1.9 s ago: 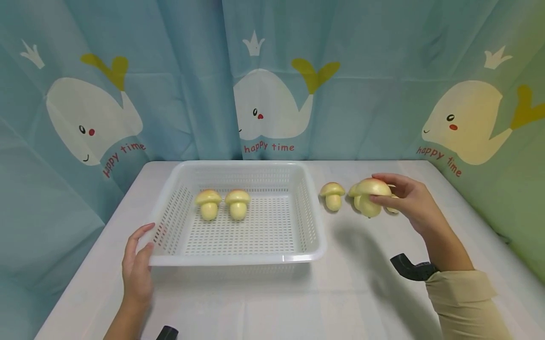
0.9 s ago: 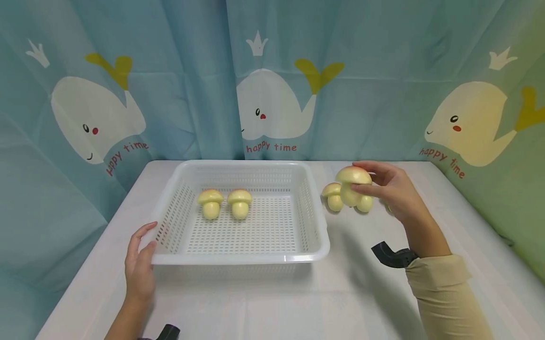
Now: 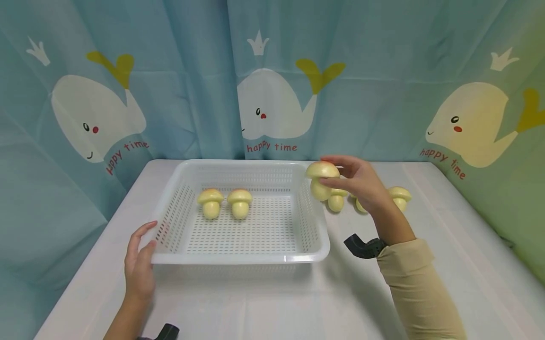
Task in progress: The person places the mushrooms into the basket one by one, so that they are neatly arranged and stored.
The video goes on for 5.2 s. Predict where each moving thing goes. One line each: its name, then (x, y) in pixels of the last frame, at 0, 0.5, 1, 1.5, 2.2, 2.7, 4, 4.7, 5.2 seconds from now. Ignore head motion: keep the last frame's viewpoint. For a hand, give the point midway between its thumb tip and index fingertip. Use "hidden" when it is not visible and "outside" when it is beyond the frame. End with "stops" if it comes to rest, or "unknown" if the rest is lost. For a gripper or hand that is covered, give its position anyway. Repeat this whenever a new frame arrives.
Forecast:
pale yellow toy mushroom: (322, 179) (306, 178) (291, 177) (275, 176) (268, 184) (269, 191) (271, 200) stops
right hand: (322, 171) (304, 170) (288, 169) (272, 168) (263, 176) (264, 184) (265, 194) stops

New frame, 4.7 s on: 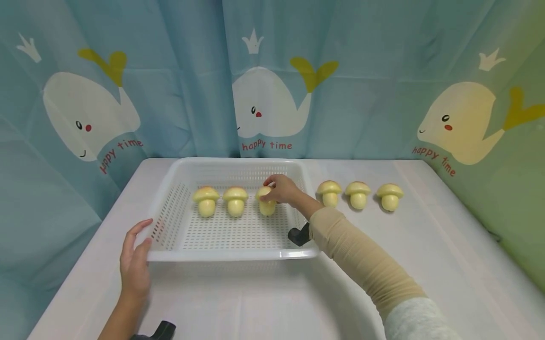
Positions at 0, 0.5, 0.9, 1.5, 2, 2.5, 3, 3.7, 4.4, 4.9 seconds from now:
right hand: (261, 194) (262, 195) (266, 186) (273, 170) (290, 166) (308, 166) (318, 171) (331, 179) (330, 186) (326, 187)

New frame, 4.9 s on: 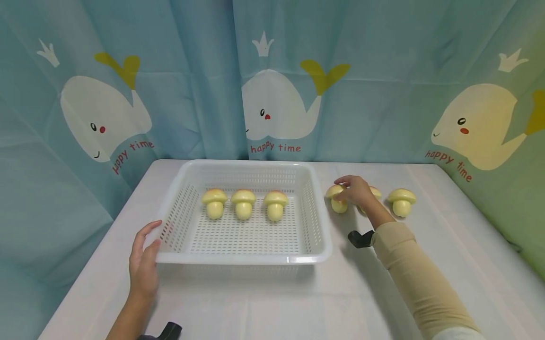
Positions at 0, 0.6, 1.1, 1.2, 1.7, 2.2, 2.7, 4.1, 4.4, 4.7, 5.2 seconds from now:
pale yellow toy mushroom: (338, 198) (337, 198) (337, 193) (337, 192) (333, 181) (328, 174) (311, 172) (255, 174) (244, 177) (234, 181) (225, 191)
right hand: (335, 191) (335, 191) (333, 185) (333, 184) (331, 173) (326, 166) (308, 163) (249, 169) (237, 172) (228, 175) (219, 184)

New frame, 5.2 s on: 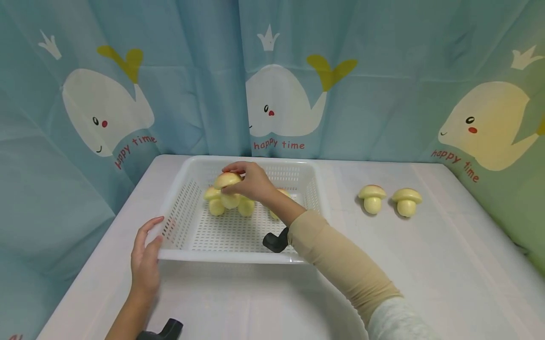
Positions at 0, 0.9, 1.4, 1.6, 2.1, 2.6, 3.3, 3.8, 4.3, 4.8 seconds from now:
pale yellow toy mushroom: (229, 190) (226, 206) (225, 217) (223, 219) (220, 222) (221, 223) (216, 225) (211, 230) stops
right hand: (222, 182) (217, 201) (215, 212) (214, 214) (211, 217) (212, 217) (209, 218) (208, 219) (212, 198) (244, 178)

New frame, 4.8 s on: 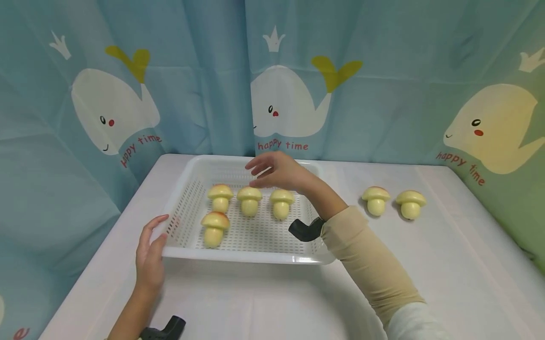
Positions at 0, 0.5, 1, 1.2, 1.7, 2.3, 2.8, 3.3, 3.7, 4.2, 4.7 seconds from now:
right hand: (249, 178) (282, 172) (309, 169) (319, 168) (338, 167) (359, 171) (370, 179) (375, 188) (374, 191) stops

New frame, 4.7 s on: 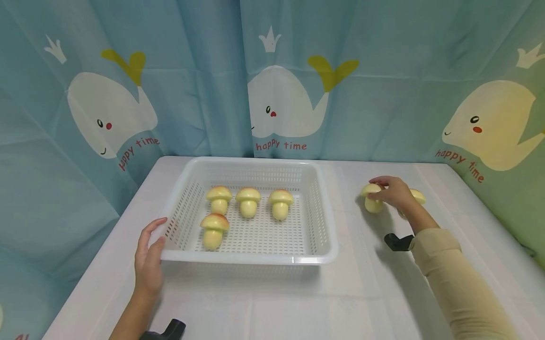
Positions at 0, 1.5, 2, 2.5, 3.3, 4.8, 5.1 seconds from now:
pale yellow toy mushroom: (372, 197) (343, 182) (328, 182) (307, 178) (277, 181) (256, 208) (254, 213)
right hand: (369, 190) (341, 174) (325, 174) (306, 169) (272, 175) (250, 202) (247, 207)

